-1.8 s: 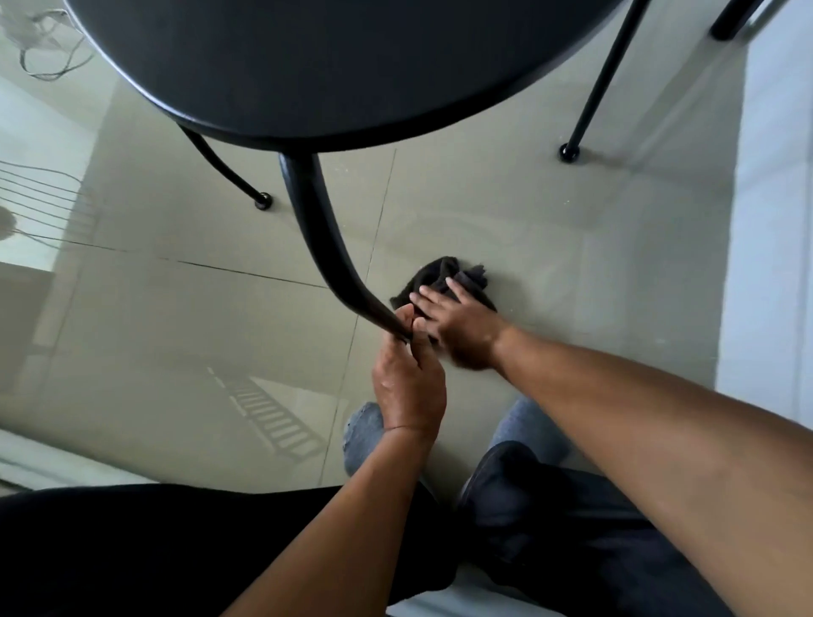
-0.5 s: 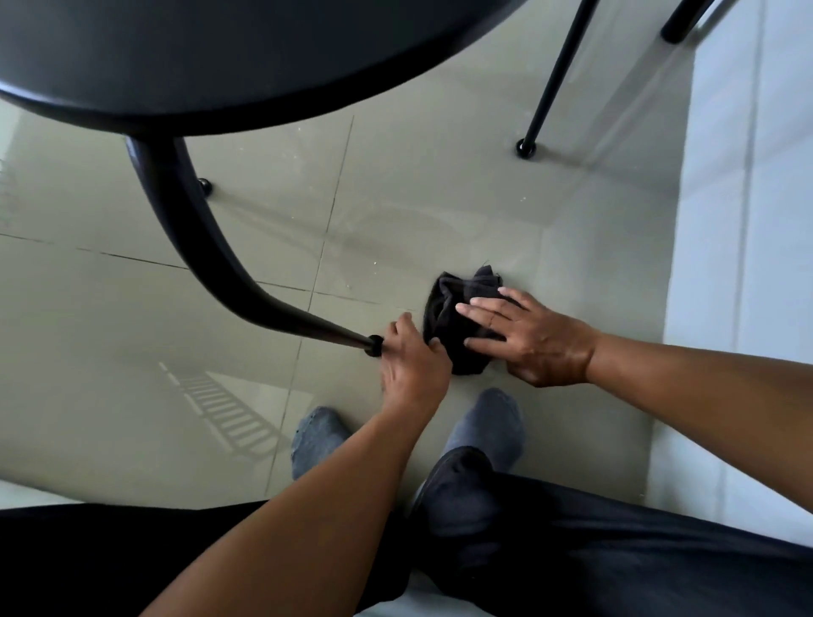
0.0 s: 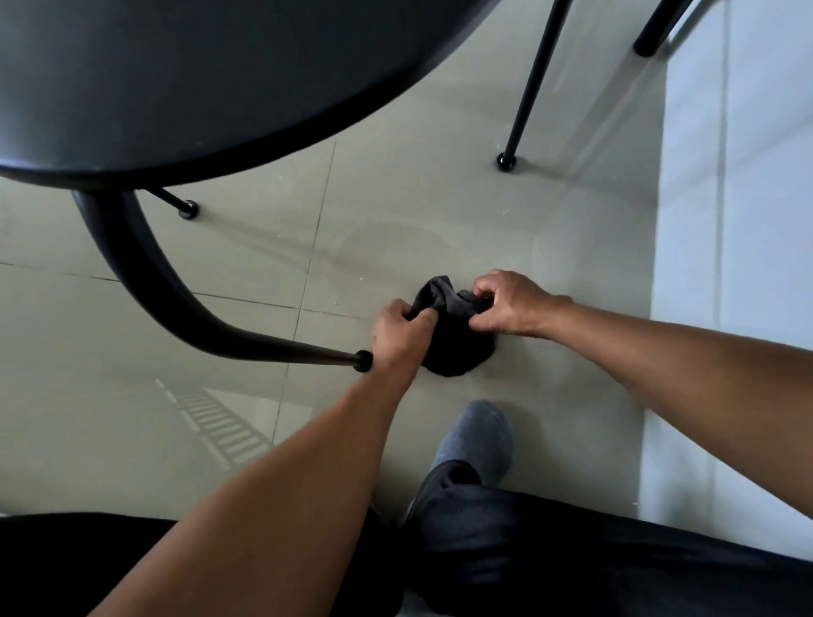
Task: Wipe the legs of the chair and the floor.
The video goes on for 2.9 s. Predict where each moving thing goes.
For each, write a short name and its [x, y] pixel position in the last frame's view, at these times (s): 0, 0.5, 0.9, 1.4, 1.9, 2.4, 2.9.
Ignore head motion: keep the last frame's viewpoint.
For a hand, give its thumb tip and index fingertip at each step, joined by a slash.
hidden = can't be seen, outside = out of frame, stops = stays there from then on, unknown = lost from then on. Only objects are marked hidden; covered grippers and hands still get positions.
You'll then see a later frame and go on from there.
dark gray cleaning cloth: [451, 327] [444, 329] [399, 288] [371, 263] [503, 245] [419, 281] [405, 322]
left hand: [429, 315]/[424, 322] [443, 349]/[433, 308] [421, 304]/[385, 270] [408, 269]/[368, 247] [517, 297]/[520, 254] [456, 319]/[432, 276] [336, 398]/[341, 392]
right hand: [474, 326]/[480, 313] [469, 316]/[464, 300] [484, 308]/[486, 264] [491, 308]/[497, 268] [534, 295]/[553, 253] [517, 289]/[527, 251] [416, 340]/[439, 289]

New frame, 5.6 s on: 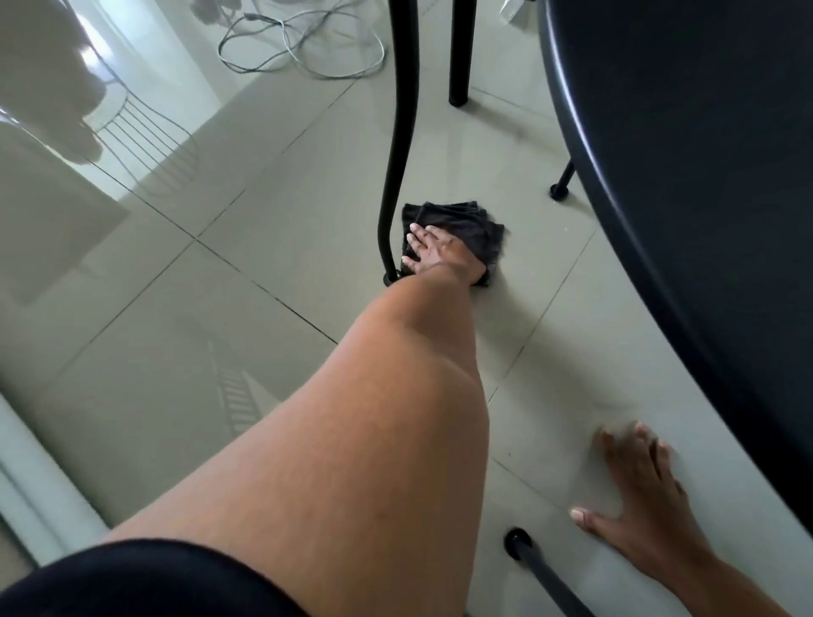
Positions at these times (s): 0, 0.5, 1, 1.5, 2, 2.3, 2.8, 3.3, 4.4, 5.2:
dark gray cleaning cloth: hidden hidden [497, 256] [436, 372] [439, 312] [527, 416] [604, 500] [668, 552] [669, 562] hidden

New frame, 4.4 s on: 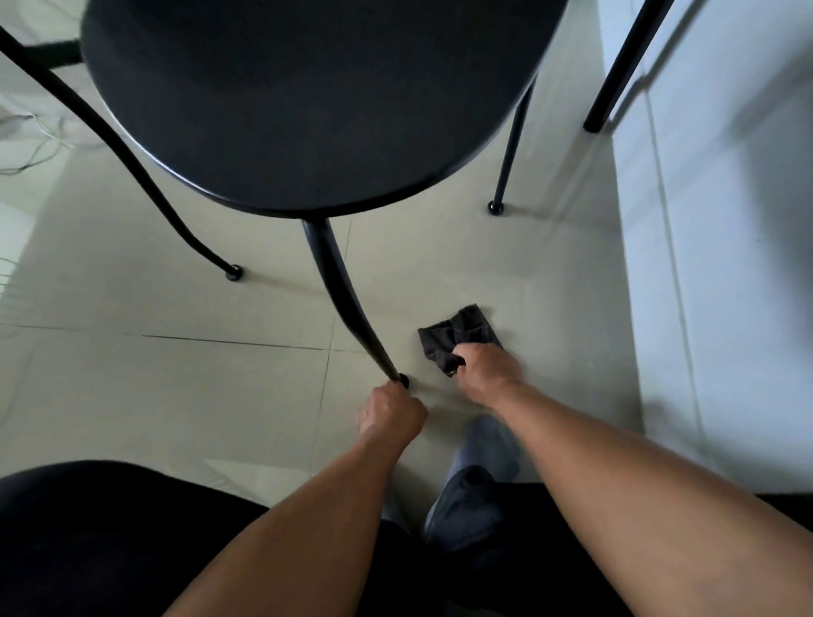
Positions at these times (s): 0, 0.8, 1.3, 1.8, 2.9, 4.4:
dark gray cleaning cloth: [460, 340] [501, 480] [423, 425] outside hidden [311, 5]
left hand: [406, 402]/[400, 391] [428, 442]/[458, 457] [69, 185]/[95, 203] unknown
right hand: [462, 368]/[456, 363] [537, 390]/[476, 377] [616, 220]/[566, 237] outside unknown

